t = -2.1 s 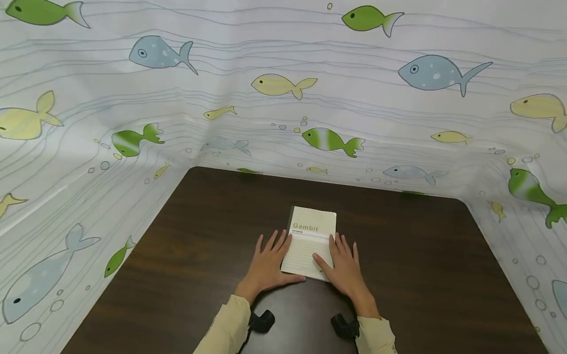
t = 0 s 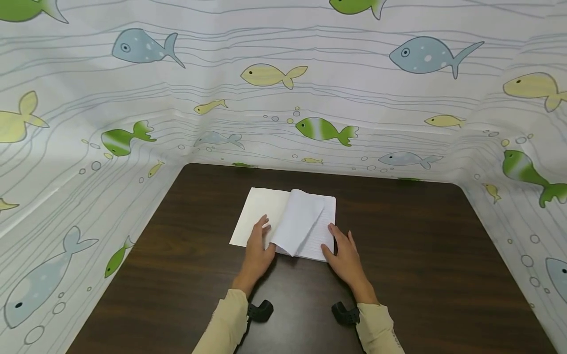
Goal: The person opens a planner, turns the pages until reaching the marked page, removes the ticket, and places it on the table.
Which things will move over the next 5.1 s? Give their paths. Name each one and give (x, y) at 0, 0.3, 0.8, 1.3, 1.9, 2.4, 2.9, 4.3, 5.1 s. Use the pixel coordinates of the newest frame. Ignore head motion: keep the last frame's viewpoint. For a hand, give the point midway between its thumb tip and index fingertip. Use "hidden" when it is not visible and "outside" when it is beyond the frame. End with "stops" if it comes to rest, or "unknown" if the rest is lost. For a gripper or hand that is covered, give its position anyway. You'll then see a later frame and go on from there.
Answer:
left hand: (264, 230) (240, 222) (287, 243) (290, 246) (285, 241) (285, 240) (250, 225) (289, 243) (258, 227)

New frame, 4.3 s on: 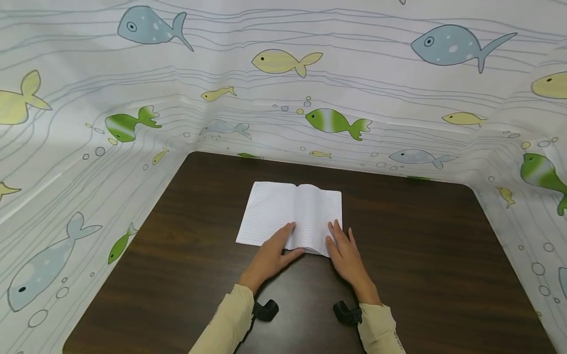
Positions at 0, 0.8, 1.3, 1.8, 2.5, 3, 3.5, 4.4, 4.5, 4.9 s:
left hand: (294, 239) (263, 221) (292, 234) (296, 241) (295, 239) (282, 226) (261, 224) (298, 242) unknown

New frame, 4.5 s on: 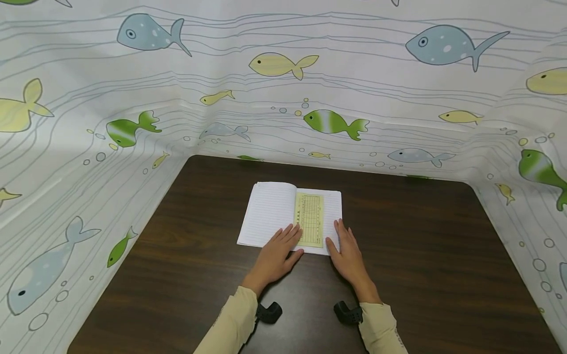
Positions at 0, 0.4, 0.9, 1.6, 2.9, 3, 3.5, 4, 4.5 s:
yellow paper ticket: (309, 220) (309, 220) (309, 220) (310, 223) (319, 227) (319, 227) (322, 230) (331, 231) (357, 226)

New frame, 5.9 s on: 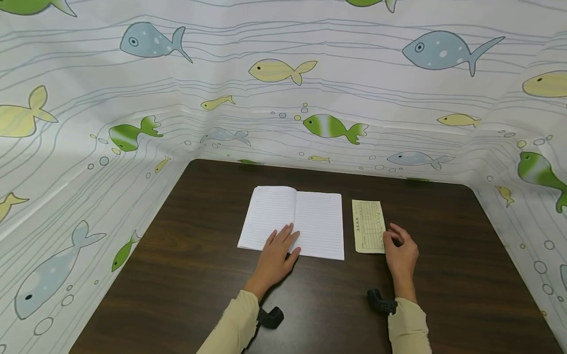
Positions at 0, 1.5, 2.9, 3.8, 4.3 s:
right hand: (387, 229) (370, 222) (313, 244) stops

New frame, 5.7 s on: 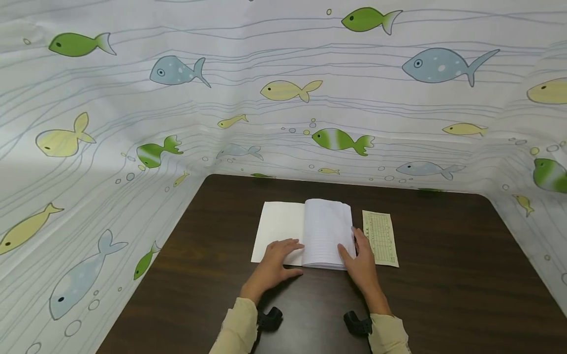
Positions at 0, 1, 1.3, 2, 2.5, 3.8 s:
cream Gambit planner notebook: (304, 233) (304, 233) (309, 231) (326, 236) (328, 236) (323, 234)
left hand: (299, 262) (294, 259) (292, 254) (299, 240) (310, 261) (307, 258)
right hand: (342, 237) (322, 257) (324, 259) (345, 238) (330, 248) (318, 257)

